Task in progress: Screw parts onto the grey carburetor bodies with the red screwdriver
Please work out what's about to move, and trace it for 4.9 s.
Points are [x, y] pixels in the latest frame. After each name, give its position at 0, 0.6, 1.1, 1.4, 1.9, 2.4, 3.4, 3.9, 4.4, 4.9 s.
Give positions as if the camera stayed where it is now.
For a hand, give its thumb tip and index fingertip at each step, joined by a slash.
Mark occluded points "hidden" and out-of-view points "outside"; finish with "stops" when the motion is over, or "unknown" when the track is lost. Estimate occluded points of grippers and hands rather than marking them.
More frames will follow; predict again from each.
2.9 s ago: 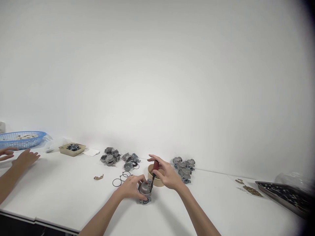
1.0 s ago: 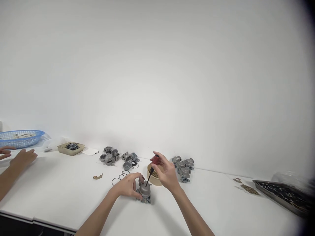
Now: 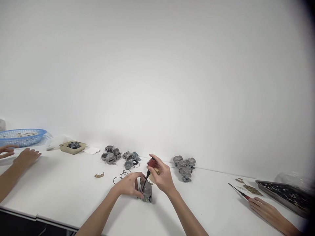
red-handled screwdriver: [149, 172] [145, 172] [146, 171] [146, 170] [147, 172] [147, 171] [146, 172] [147, 171] [147, 171] [160, 170]
left hand: [144, 200]/[144, 182] [143, 200]/[143, 182] [142, 198]/[143, 182] [142, 199]/[143, 182] [142, 199]/[143, 183] [143, 200]/[143, 183] [143, 200]/[144, 182] [143, 199]/[143, 183] [141, 197]/[144, 185] [146, 199]/[151, 184]
right hand: [150, 167]/[149, 156] [146, 167]/[144, 154] [145, 167]/[143, 157] [146, 166]/[144, 155] [147, 166]/[145, 156] [147, 165]/[145, 156] [147, 166]/[143, 156] [146, 166]/[144, 155] [146, 165]/[144, 154] [163, 164]/[163, 155]

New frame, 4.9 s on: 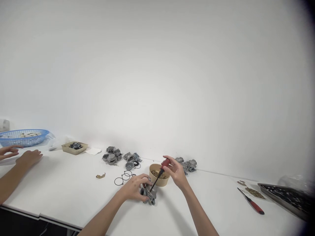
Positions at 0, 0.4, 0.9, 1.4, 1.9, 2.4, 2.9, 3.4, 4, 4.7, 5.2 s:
grey carburetor body: [148, 193] [150, 194] [150, 192] [145, 189] stops
red-handled screwdriver: [161, 172] [173, 183] [172, 193] [167, 196] stops
left hand: [146, 201]/[152, 187] [151, 207]/[158, 188] [151, 202]/[156, 192] [145, 196]/[150, 189] stops
right hand: [164, 166]/[164, 158] [178, 180]/[181, 177] [179, 187]/[177, 191] [172, 193]/[170, 191] [172, 193]/[170, 188] [171, 195]/[168, 189] [172, 190]/[172, 195] [171, 195]/[173, 196] [171, 194]/[173, 194] [172, 192]/[171, 193] [171, 192]/[171, 197]

